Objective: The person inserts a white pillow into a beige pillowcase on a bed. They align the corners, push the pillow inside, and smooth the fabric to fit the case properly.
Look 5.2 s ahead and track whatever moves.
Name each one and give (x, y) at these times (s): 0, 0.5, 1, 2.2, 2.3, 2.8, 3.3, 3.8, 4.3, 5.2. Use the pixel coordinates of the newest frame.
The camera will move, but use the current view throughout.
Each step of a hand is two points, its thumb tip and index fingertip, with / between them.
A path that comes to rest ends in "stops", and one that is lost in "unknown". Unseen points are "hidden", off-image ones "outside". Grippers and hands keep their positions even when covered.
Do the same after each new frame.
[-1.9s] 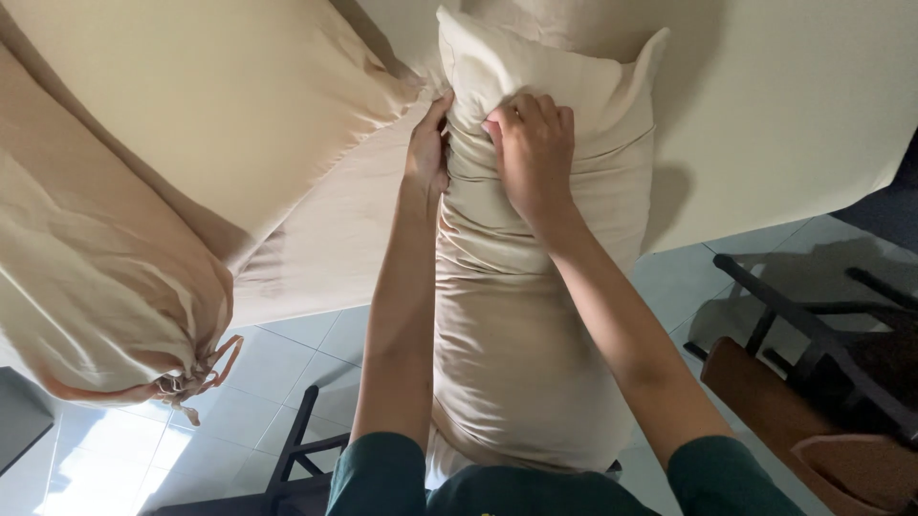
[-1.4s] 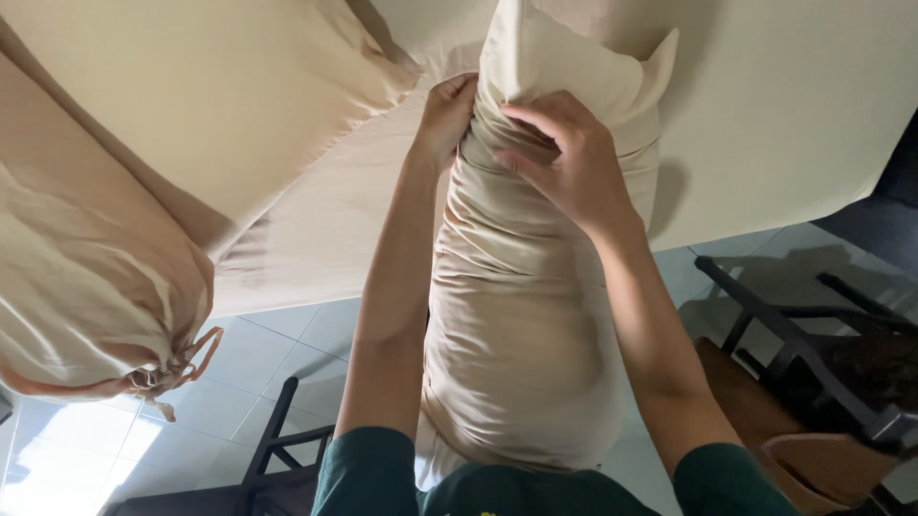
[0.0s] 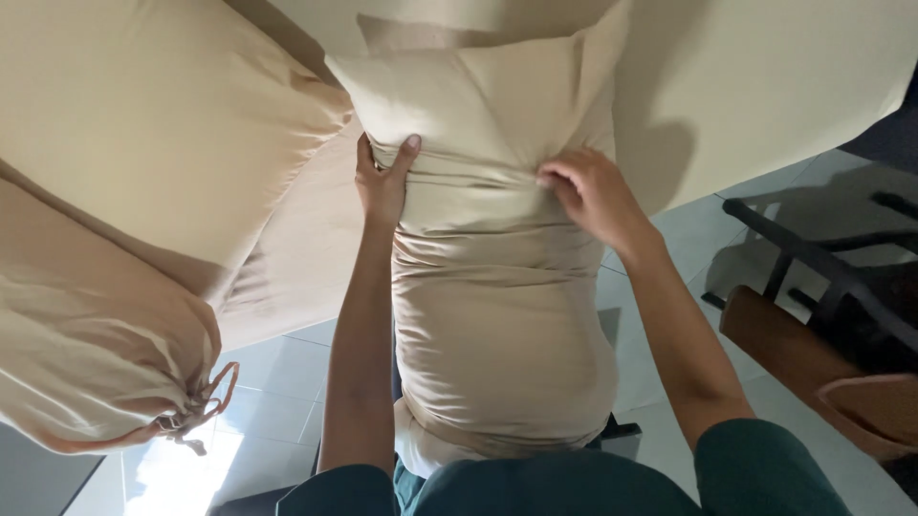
beige pillowcase: (499, 244) (503, 244) (522, 242) (520, 223) (525, 223) (505, 243) (518, 227) (534, 191) (453, 259) (422, 282)
white pillow: (425, 447) (421, 460) hidden hidden hidden hidden hidden hidden (429, 487) hidden
left hand: (421, 140)/(379, 125) (402, 130)/(400, 155) (590, 155)/(552, 103) (552, 132)/(519, 68) (552, 134)/(521, 67) (516, 150)/(495, 94) (573, 153)/(563, 151) (550, 206)/(532, 180) (484, 233)/(401, 152) (436, 200)/(362, 203)
right hand: (544, 178)/(538, 174) (635, 144)/(612, 142) (609, 142)/(580, 140) (605, 43)/(605, 37) (614, 58)/(619, 52) (594, 162)/(589, 157) (603, 137)/(604, 112) (627, 194)/(636, 190) (429, 315)/(434, 321) (452, 168)/(459, 159)

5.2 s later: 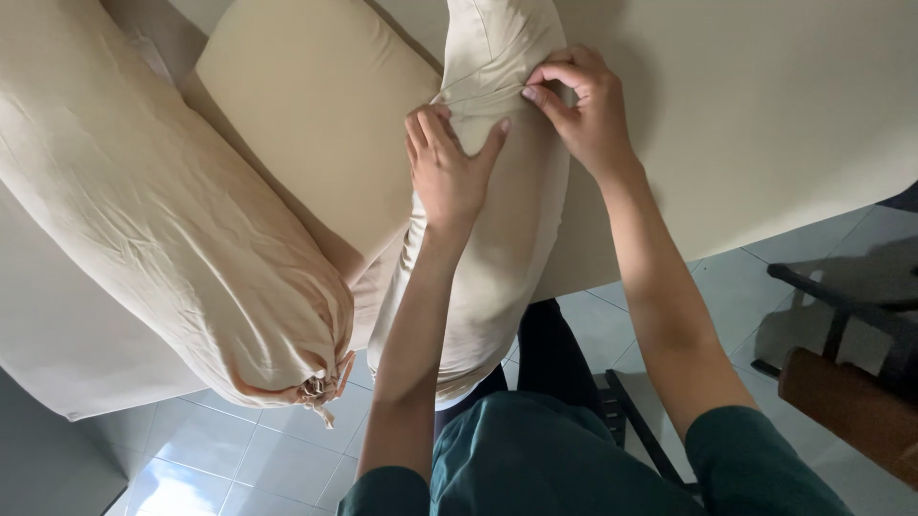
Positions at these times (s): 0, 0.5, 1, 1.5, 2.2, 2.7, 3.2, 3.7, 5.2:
beige pillowcase: (485, 193) (496, 193) (486, 185) (480, 188) (486, 185) (488, 190) (487, 204) (499, 219) (556, 224)
left hand: (504, 124)/(450, 120) (482, 128)/(479, 124) (485, 139)/(474, 126) (467, 119)/(461, 107) (488, 111)/(480, 93) (492, 115)/(475, 98) (506, 148)/(504, 151) (512, 176)/(502, 166) (570, 269)/(541, 209)
right hand: (522, 91)/(528, 84) (509, 189)/(512, 184) (509, 54)/(515, 56) (523, 125)/(516, 113) (526, 88)/(521, 81) (544, 101)/(537, 100) (553, 132)/(549, 132) (547, 198)/(545, 194) (630, 149)/(638, 128)

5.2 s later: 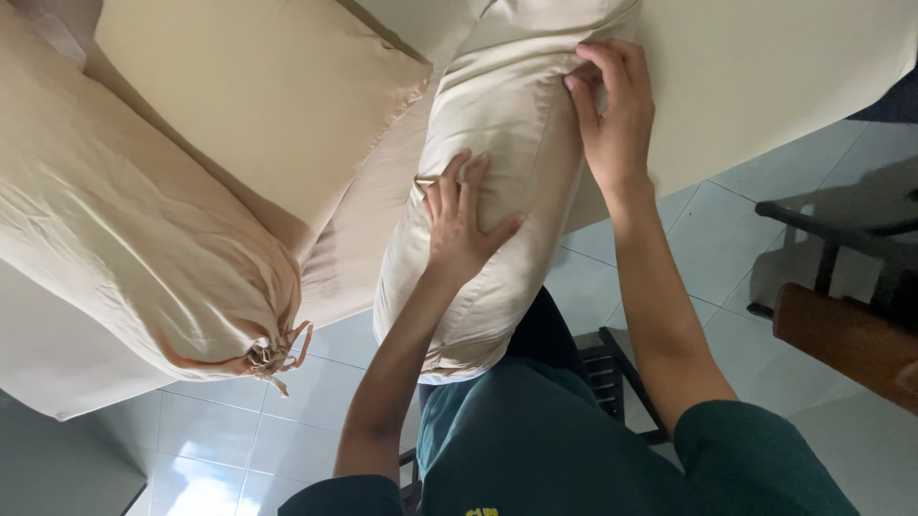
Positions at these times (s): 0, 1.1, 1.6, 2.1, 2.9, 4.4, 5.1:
beige pillowcase: (502, 172) (490, 180) (477, 195) (450, 209) (510, 202) (410, 149) (392, 146)
white pillow: (452, 376) (439, 370) (430, 381) (424, 350) (484, 301) (448, 263) (421, 244)
left hand: (524, 220)/(486, 157) (477, 208)/(483, 199) (455, 237)/(455, 234) (426, 370)/(375, 304) (514, 262)/(466, 250) (400, 258)/(346, 268) (499, 307)/(408, 262)
right hand: (573, 78)/(577, 52) (545, 150)/(548, 152) (511, 198)/(519, 198) (473, 316)/(490, 266) (580, 261)/(587, 266) (551, 250)/(548, 227) (545, 189)/(530, 202)

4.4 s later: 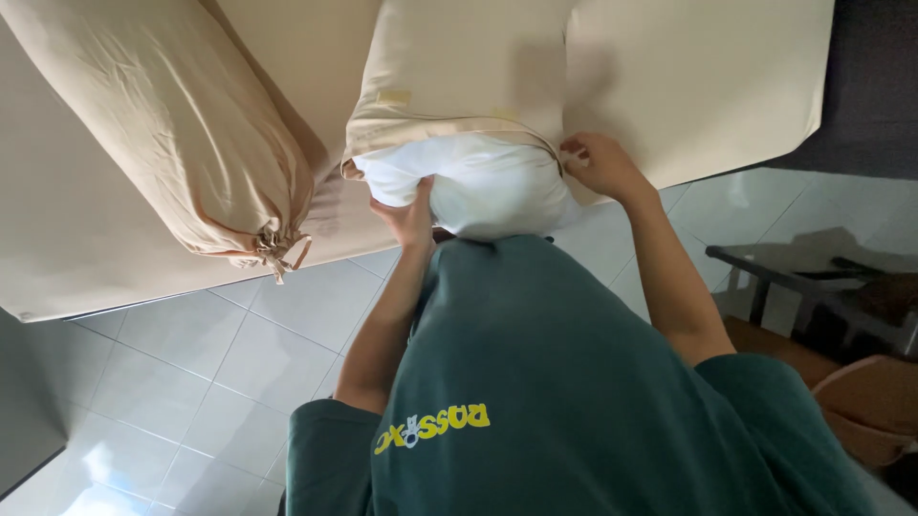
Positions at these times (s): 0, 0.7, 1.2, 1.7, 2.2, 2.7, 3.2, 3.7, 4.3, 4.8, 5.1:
beige pillowcase: (462, 64) (458, 34) (549, 42) (568, 9) (544, 37) (554, 40) (533, 41) (554, 56) (500, 50) (499, 50) (536, 79)
white pillow: (473, 179) (463, 133) (505, 145) (530, 126) (514, 143) (519, 148) (520, 132) (508, 169) (480, 151) (437, 153) (425, 140)
left hand: (430, 175)/(376, 187) (516, 218)/(450, 144) (508, 172)/(490, 136) (567, 186)/(542, 98) (536, 157)/(495, 121) (505, 112)/(483, 121) (546, 140)/(485, 111) (509, 190)/(471, 140) (422, 121)/(431, 143) (498, 132)/(511, 108) (478, 129)/(491, 114)
right hand: (567, 164)/(566, 147) (574, 87)/(560, 101) (538, 134)/(552, 126) (625, 107)/(608, 107) (524, 122)/(538, 124) (558, 106)/(558, 123) (582, 133)/(581, 141) (554, 131)/(561, 120) (576, 150)/(582, 148) (531, 142)/(549, 152) (514, 181)/(537, 188)

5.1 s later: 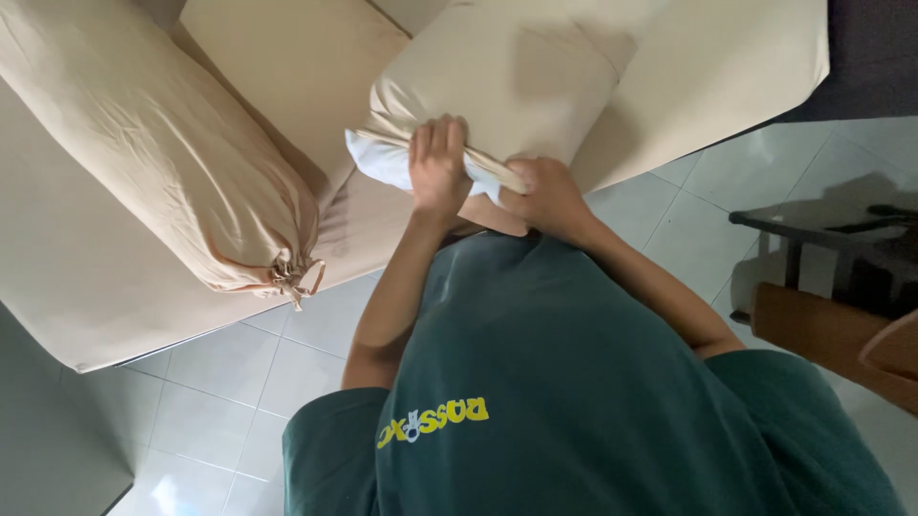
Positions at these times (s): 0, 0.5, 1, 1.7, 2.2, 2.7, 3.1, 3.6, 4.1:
beige pillowcase: (502, 86) (533, 96) (554, 76) (538, 56) (538, 67) (545, 37) outside (462, 7) outside
white pillow: (402, 163) (473, 218) (483, 225) hidden hidden hidden hidden hidden hidden
left hand: (454, 142)/(463, 127) (445, 149)/(439, 162) (467, 187)/(453, 174) (475, 39)/(471, 42) (476, 42)/(484, 49) (491, 18)/(486, 30) outside/(445, 20) (407, 17)/(409, 32) outside
right hand: (495, 191)/(520, 193) (567, 233)/(568, 223) (552, 58)/(557, 55) outside (504, 17)/(505, 20) outside/(506, 5) outside outside outside

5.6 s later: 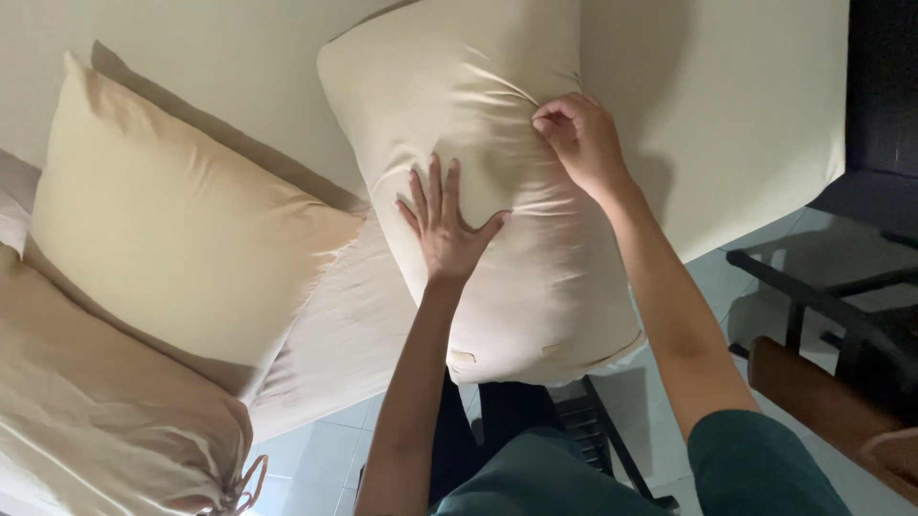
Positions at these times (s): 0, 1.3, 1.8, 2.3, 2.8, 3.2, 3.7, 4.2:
beige pillowcase: (495, 179) (488, 207) (483, 218) (495, 245) (452, 291) (438, 305) (417, 341) (415, 325)
white pillow: hidden hidden hidden hidden (440, 395) (437, 397) (429, 459) hidden
left hand: (513, 216)/(455, 163) (407, 233)/(407, 231) (421, 291)/(427, 278) (505, 360)/(486, 346) (422, 369)/(413, 354) (428, 353)/(379, 334) (415, 392)/(409, 394) (402, 391)/(398, 390)
right hand: (535, 126)/(537, 123) (418, 182)/(427, 180) (428, 233)/(420, 231) (469, 345)/(421, 300) (440, 365)/(389, 362) (409, 388)/(418, 392) (416, 426)/(410, 429) (398, 443)/(410, 434)

